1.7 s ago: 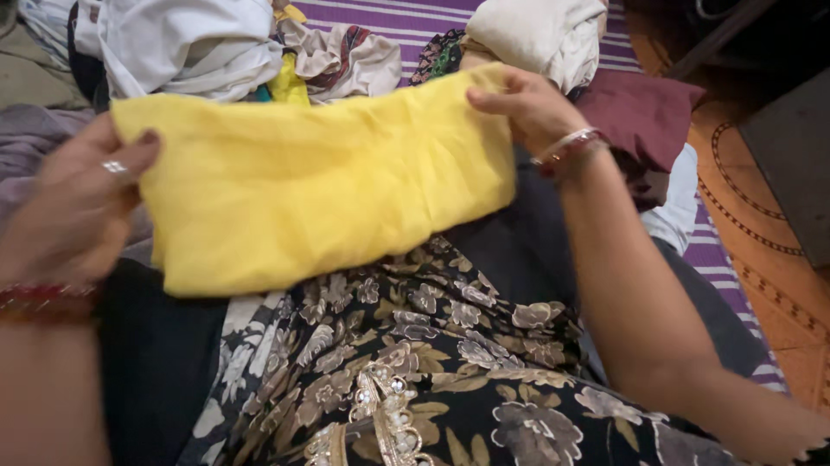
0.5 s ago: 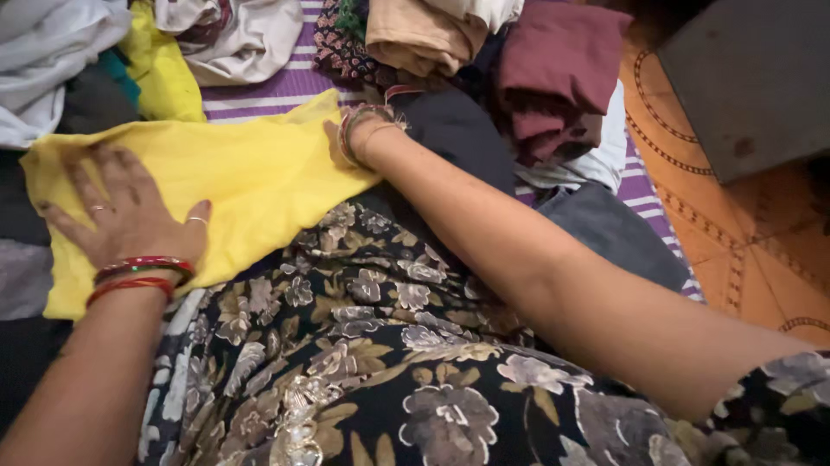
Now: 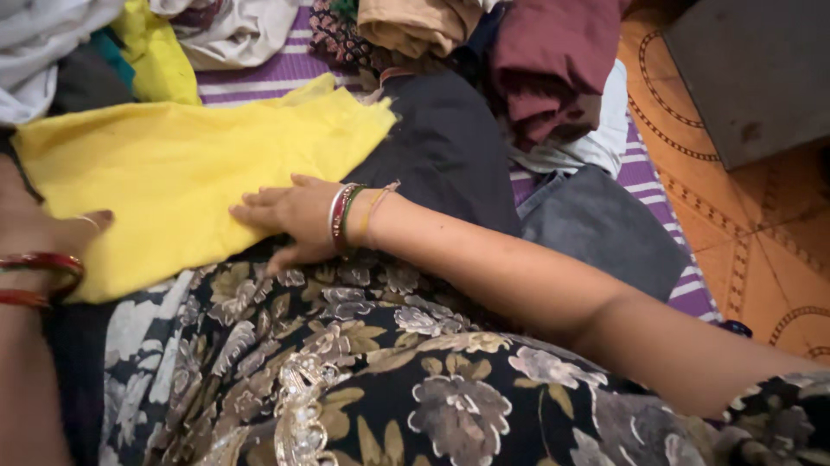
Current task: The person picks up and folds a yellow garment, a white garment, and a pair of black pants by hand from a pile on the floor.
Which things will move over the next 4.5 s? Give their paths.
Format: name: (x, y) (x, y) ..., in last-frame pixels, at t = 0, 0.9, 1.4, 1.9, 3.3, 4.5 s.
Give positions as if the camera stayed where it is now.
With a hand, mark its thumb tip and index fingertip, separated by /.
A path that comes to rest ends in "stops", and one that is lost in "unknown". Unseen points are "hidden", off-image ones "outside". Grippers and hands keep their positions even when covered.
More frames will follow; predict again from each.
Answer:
light yellow cloth: (195, 175) (58, 91) (50, 69) (166, 173) (286, 211) (225, 247)
left hand: (134, 210)/(21, 153) (170, 77)/(194, 50) (5, 35)/(22, 17) outside/(10, 10) (191, 313)/(180, 291) (166, 237)/(174, 237)
right hand: (277, 273)/(230, 206) (84, 71)/(42, 34) (13, 216)/outside outside/(182, 41) (378, 137)/(395, 110) (271, 270)/(209, 214)

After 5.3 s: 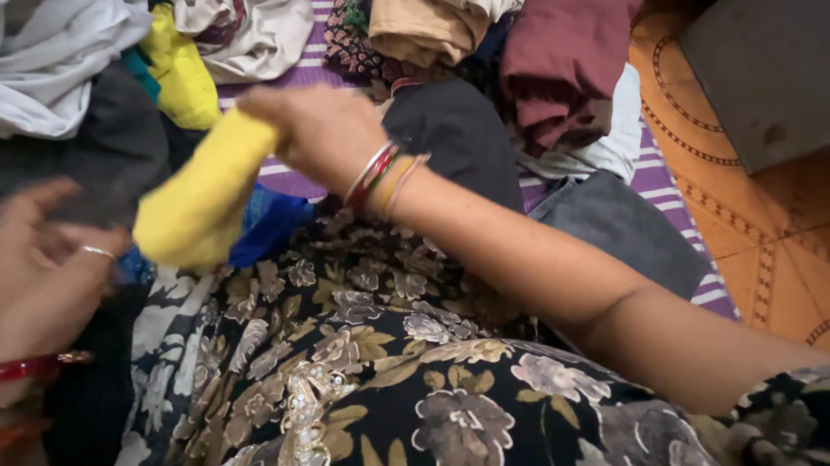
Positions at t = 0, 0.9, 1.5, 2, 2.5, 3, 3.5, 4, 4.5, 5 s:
light yellow cloth: (205, 194) (307, 84) (557, 29) (569, 3) (570, 20) (555, 22) stops
beige garment with red plaid trim: (249, 36) (249, 36) (249, 36) (249, 36) (249, 36) (249, 36) (249, 36) (249, 36) outside (167, 132)
small pale pink cloth: (369, 117) (369, 117) (369, 117) (369, 117) (369, 117) (356, 132) (340, 90) (352, 88) (364, 86) (364, 86)
left hand: (116, 230)/(70, 189) (345, 147)/(257, 71) (503, 131)/(481, 27) (442, 149)/(406, 62) (249, 132)/(179, 48) (204, 156)/(154, 91) (201, 147)/(146, 84) (174, 107)/(134, 69) (149, 93)/(139, 78) (146, 95)/(191, 110)
right hand: (272, 136)/(241, 103) (327, 120)/(290, 105) (577, 11)/(562, 12) (555, 31)/(545, 6) (490, 64)/(492, 59) (372, 138)/(369, 129) (337, 81)/(348, 54) (236, 72)/(218, 56) (244, 98)/(257, 89) (201, 125)/(212, 120)

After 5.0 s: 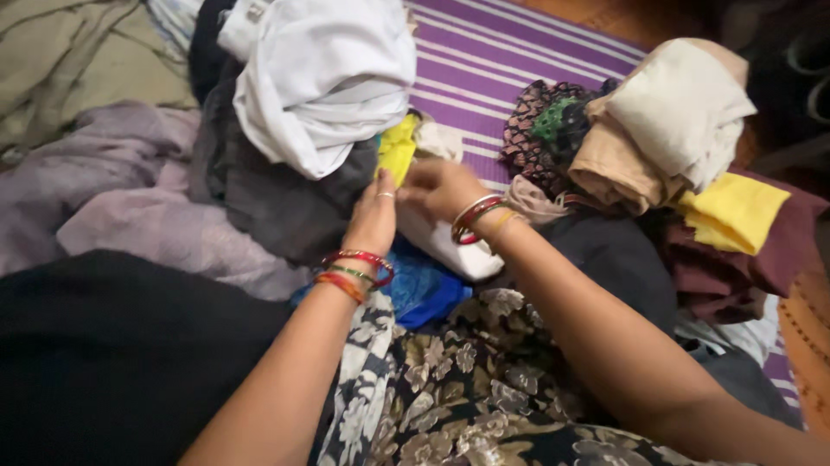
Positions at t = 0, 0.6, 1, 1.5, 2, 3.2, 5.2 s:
white trousers: (324, 78) (324, 78) (324, 78) (324, 78) (324, 78) (455, 70) hidden
beige garment with red plaid trim: (447, 233) (409, 216) (388, 190) (442, 268) (306, 152) (80, 143) (80, 143)
left hand: (383, 167)/(391, 178) (350, 134)/(368, 165) (302, 128)/(322, 128) (332, 124)/(370, 142) (304, 158)/(286, 115) (367, 117)/(344, 77) (240, 70)/(266, 53)
right hand: (405, 198)/(408, 192) (352, 151)/(373, 143) (362, 138)/(365, 128) (486, 286)/(451, 272) (342, 158)/(331, 67) (505, 105)/(490, 96) unknown

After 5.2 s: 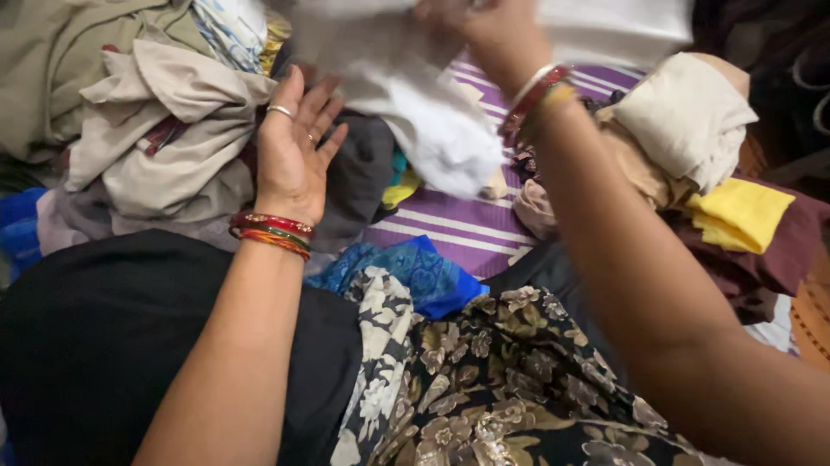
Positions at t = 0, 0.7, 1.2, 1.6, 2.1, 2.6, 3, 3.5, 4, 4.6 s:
white trousers: hidden (359, 79) (388, 88) (388, 106) (403, 167) (452, 163) (444, 178) (490, 231) (428, 191) (442, 235)
left hand: (290, 82)/(309, 68) (342, 130)/(346, 101) (247, 78)/(278, 67) (327, 94)/(341, 101) (299, 107)/(297, 88) (426, 175)/(425, 133) (409, 157)/(417, 141) (437, 202)/(447, 165) (379, 140)/(409, 122) (398, 170)/(418, 153)

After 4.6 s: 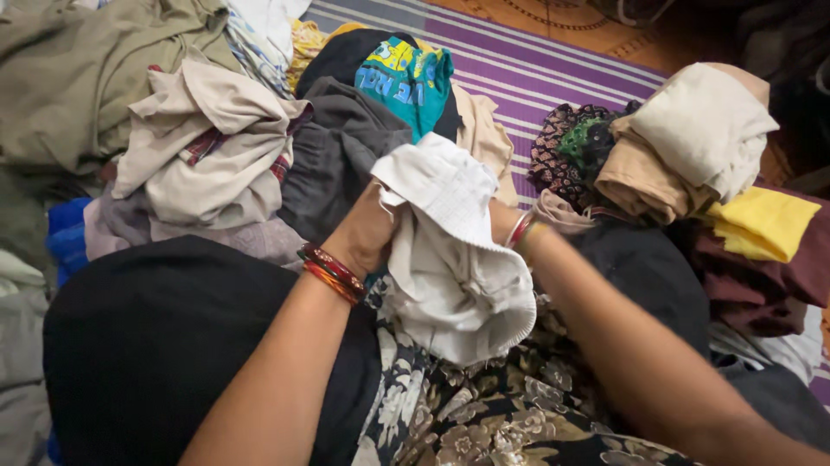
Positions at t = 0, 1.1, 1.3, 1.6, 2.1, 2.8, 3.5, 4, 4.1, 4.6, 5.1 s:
white trousers: (454, 239) (368, 103) (368, 104) (371, 107) (403, 138) (405, 142) (411, 141) (402, 145) (404, 141) (394, 155) (405, 146)
left hand: (411, 175)/(430, 159) (285, 118)/(287, 102) (301, 121)/(293, 106) (357, 119)/(331, 97) (365, 134)/(354, 117) (388, 145)/(383, 117) (409, 158)/(409, 127) (365, 129)/(381, 120) (378, 143)/(390, 129) (351, 157)/(344, 141) (395, 166)/(379, 125)

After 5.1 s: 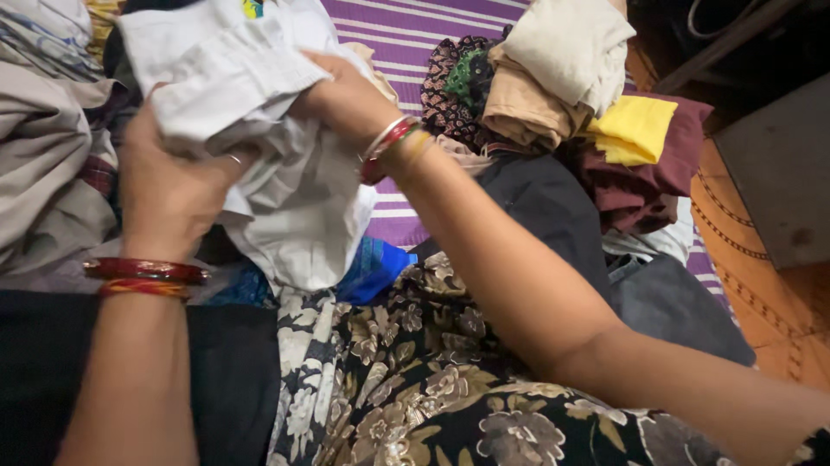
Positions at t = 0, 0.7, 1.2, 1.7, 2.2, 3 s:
white trousers: (259, 116) (270, 127) (279, 131) (287, 138) (292, 146) (278, 145)
left hand: (250, 144)/(212, 96) (192, 127)/(182, 99) (242, 153)/(201, 120) (268, 160)/(246, 124) (258, 139)/(275, 118) (254, 125)/(267, 99)
right hand: (279, 105)/(259, 83) (270, 163)/(247, 123) (289, 141)/(273, 105) (296, 114)/(291, 68) (271, 90)/(275, 86) (276, 94)/(287, 93)

